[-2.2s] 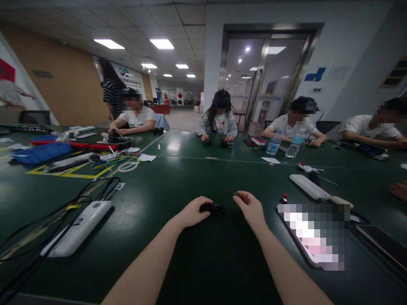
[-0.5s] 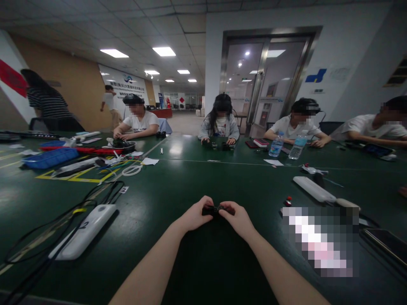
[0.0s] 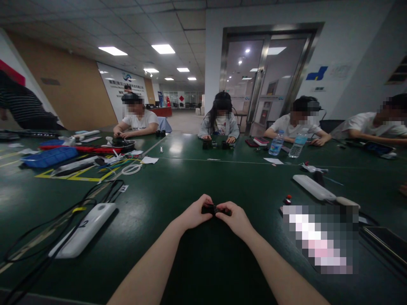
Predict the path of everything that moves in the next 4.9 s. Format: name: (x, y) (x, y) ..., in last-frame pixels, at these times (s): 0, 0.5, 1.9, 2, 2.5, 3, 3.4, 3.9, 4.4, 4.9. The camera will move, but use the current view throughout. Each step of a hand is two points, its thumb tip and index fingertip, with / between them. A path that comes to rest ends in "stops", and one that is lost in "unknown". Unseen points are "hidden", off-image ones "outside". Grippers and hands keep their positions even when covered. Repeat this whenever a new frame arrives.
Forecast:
small black device: (212, 209) (213, 209) (213, 210) (213, 210) (210, 206) (143, 191) stops
left hand: (212, 216)/(213, 205) (211, 216)/(214, 206) (212, 216)/(216, 209) (211, 216)/(215, 209) (205, 210)/(212, 207) (141, 192)/(141, 188) stops
right hand: (218, 214)/(216, 209) (217, 215)/(213, 210) (219, 215)/(215, 211) (220, 213)/(215, 210) (225, 208)/(221, 204) (239, 200)/(236, 197) stops

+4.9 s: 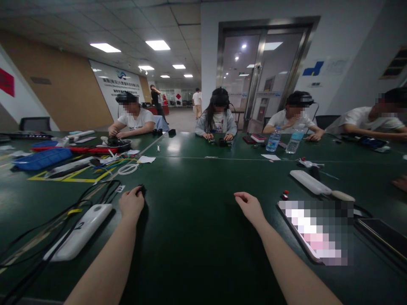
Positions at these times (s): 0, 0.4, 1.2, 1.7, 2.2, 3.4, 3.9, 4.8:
small black device: (141, 190) (141, 189) (142, 190) (142, 190) (142, 190) (210, 209) (210, 208) (207, 207)
left hand: (139, 192)/(139, 188) (139, 192)/(139, 188) (139, 192)/(139, 188) (139, 192)/(139, 188) (139, 192)/(139, 188) (210, 214)/(211, 194) (209, 215)/(212, 200) (206, 213)/(210, 203)
right hand: (237, 198)/(234, 195) (237, 198)/(234, 196) (237, 198)/(234, 196) (237, 199)/(234, 196) (237, 198)/(234, 196) (219, 213)/(215, 205) (245, 189)/(245, 187) (243, 190)/(244, 187)

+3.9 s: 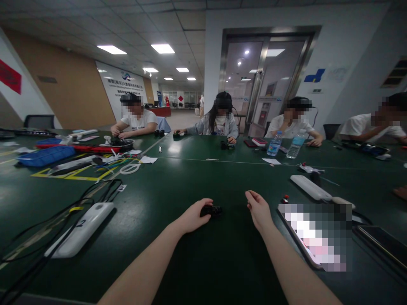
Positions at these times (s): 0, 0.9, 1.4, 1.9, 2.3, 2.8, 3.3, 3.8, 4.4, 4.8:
small black device: (211, 210) (208, 209) (208, 210) (208, 210) (208, 210) (207, 210) (208, 210) (207, 211) (208, 209) (167, 189)
tiny dark plug-in piece: (247, 194) (243, 195) (243, 194) (243, 194) (241, 196) (214, 205) hidden hidden hidden hidden
left hand: (209, 217)/(212, 202) (206, 215)/(211, 205) (206, 215)/(211, 204) (206, 215)/(211, 204) (206, 215)/(211, 204) (206, 215)/(211, 204) (206, 216)/(210, 204) (206, 216)/(213, 213) (207, 214)/(213, 212) (167, 192)/(169, 189)
right hand: (245, 192)/(246, 190) (244, 193)/(245, 190) (244, 194)/(245, 190) (242, 196)/(245, 192) (241, 195)/(242, 193) (217, 211)/(215, 206) (213, 214)/(211, 211) (214, 212)/(211, 210) (217, 210)/(213, 206) (238, 200)/(236, 197)

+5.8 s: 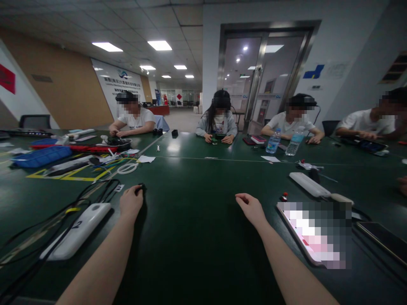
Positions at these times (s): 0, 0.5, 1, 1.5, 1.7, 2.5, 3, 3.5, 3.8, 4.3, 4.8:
small black device: (141, 188) (142, 188) (142, 188) (141, 188) (142, 188) (138, 189) (171, 190) (212, 212) stops
tiny dark plug-in piece: hidden hidden hidden hidden hidden hidden hidden hidden hidden (235, 190) (246, 191)
left hand: (141, 190)/(140, 187) (140, 190)/(140, 187) (139, 191)/(139, 187) (139, 191)/(139, 187) (139, 191)/(139, 187) (139, 191)/(133, 188) (171, 194)/(166, 186) (210, 218)/(212, 199) stops
right hand: (238, 199)/(235, 196) (238, 199)/(235, 197) (238, 199)/(235, 197) (237, 199)/(235, 197) (238, 199)/(235, 197) (238, 200)/(235, 197) (237, 200)/(234, 198) (228, 204)/(225, 201) (216, 219)/(213, 211) (234, 193)/(234, 190) (245, 190)/(246, 189)

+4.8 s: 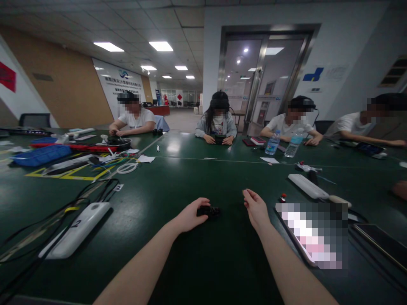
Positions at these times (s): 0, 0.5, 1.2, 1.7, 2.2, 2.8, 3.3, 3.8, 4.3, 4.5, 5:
small black device: (209, 211) (208, 211) (208, 211) (208, 211) (209, 212) (142, 190) (143, 190) (143, 190) (143, 190) stops
left hand: (206, 217)/(210, 202) (207, 217)/(210, 202) (206, 219)/(210, 202) (207, 219)/(211, 202) (205, 218)/(215, 215) (140, 191)/(140, 188) (143, 191)/(142, 187) (142, 191)/(141, 187) (143, 191)/(142, 187) (143, 190)/(143, 187) (148, 190)/(145, 187)
right hand: (244, 191)/(245, 190) (245, 191)/(245, 189) (213, 217)/(210, 210) (213, 217)/(210, 212) (214, 217)/(212, 209) (234, 201)/(231, 198) stops

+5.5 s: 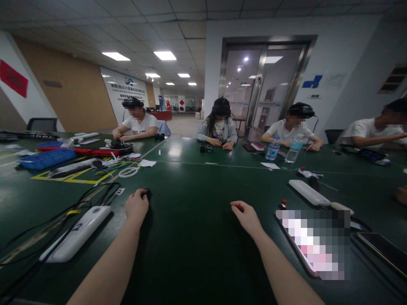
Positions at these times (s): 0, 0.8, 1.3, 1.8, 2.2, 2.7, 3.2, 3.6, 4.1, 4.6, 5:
small black device: (146, 193) (146, 194) (147, 194) (146, 194) (146, 193) (145, 194) (146, 194) (203, 213) (206, 218) stops
left hand: (144, 195)/(144, 192) (145, 195)/(146, 191) (145, 195)/(145, 192) (145, 195)/(144, 194) (145, 195)/(145, 191) (145, 194)/(137, 187) (147, 194)/(142, 191) (200, 218)/(202, 202) (206, 227)/(209, 208) stops
right hand: (234, 208)/(231, 204) (234, 208)/(231, 205) (234, 208)/(230, 205) (234, 208)/(230, 205) (234, 208)/(230, 205) (233, 208)/(230, 205) (233, 208)/(230, 205) (229, 210)/(226, 206) (214, 219)/(212, 215) (238, 199)/(238, 197) (238, 199)/(237, 197)

